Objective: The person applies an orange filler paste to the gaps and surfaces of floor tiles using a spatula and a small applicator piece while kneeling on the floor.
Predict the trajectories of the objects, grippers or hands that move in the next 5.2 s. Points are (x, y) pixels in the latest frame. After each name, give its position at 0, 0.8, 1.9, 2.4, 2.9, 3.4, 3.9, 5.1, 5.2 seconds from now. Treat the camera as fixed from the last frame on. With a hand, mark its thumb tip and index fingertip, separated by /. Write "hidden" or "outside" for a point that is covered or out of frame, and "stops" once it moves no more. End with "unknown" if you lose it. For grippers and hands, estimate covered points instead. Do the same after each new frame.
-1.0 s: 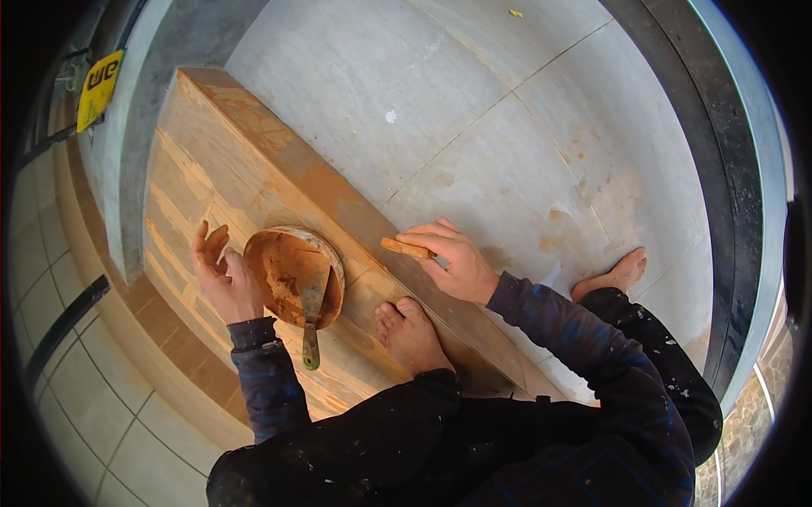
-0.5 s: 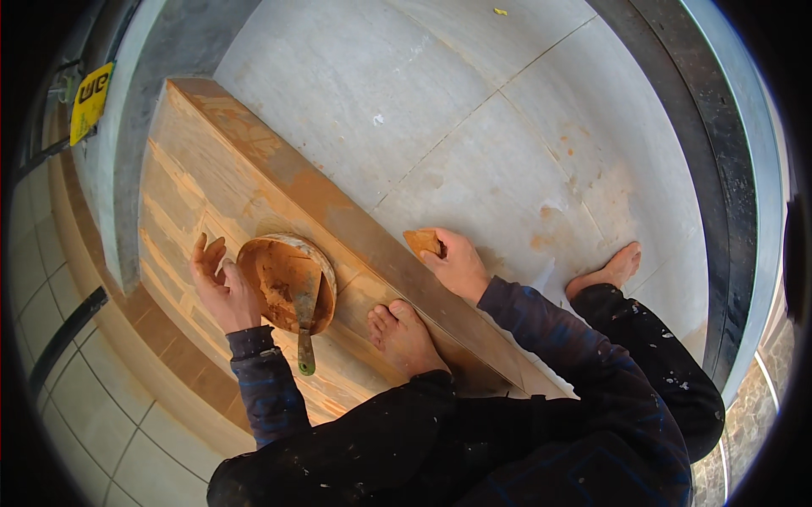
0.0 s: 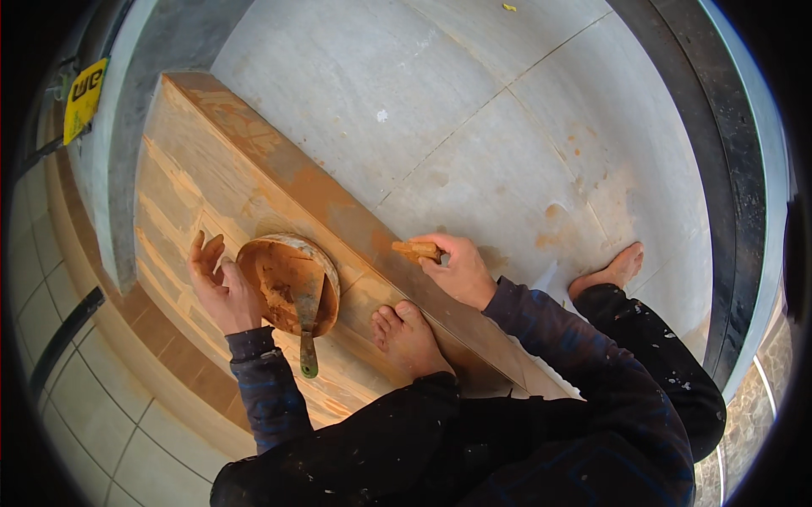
small orange-stained applicator piece: (415, 250) (380, 230) (377, 247) (399, 229) (385, 211) (382, 220) (365, 246) (426, 284) (403, 250)
left hand: (222, 263)/(200, 234) (220, 260)/(198, 233) (221, 262)/(200, 236) (221, 258)/(200, 231) (223, 257)/(202, 232) (225, 256)/(205, 231) (233, 276)/(215, 253) (264, 316)/(244, 306) (260, 309)/(242, 300)
right hand: (420, 264)/(410, 246) (387, 238)/(390, 236) (392, 253)/(381, 241) (399, 225)/(410, 224) (390, 212)/(398, 218) (386, 224)/(394, 226) (377, 241)/(385, 237) (433, 281)/(416, 275) (417, 271)/(400, 256)

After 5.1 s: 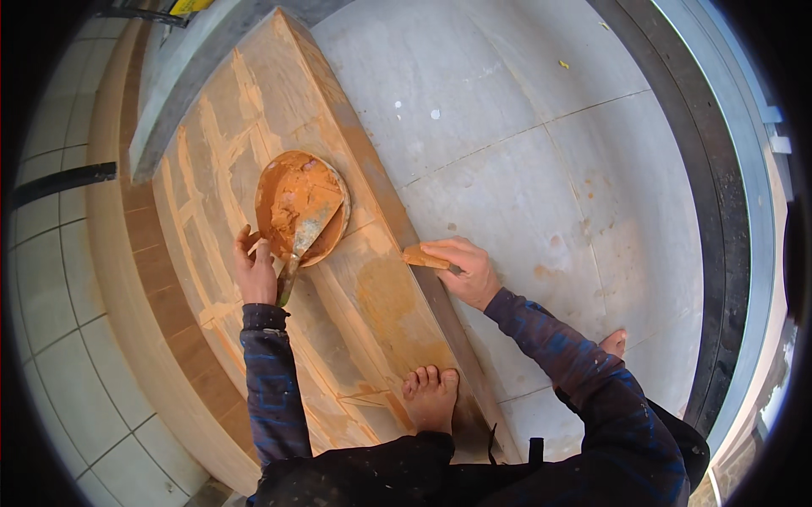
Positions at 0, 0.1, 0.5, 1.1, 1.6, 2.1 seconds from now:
small orange-stained applicator piece: (426, 259) (417, 218) (426, 271) (394, 202) (405, 204) (381, 207)
round bowl of orange filler paste with spatula: (302, 208) (302, 208) (304, 206) (318, 273) (321, 287) (324, 290)
left hand: (261, 239)/(246, 225) (259, 234)/(246, 222) (265, 239)/(260, 222) (281, 303)/(277, 285) (288, 316)/(282, 298) (288, 316)/(282, 302)
right hand: (434, 260)/(420, 245) (423, 242)/(413, 222) (426, 279)/(421, 254) (421, 217)/(404, 198) (422, 225)/(409, 202) (406, 214)/(389, 198)

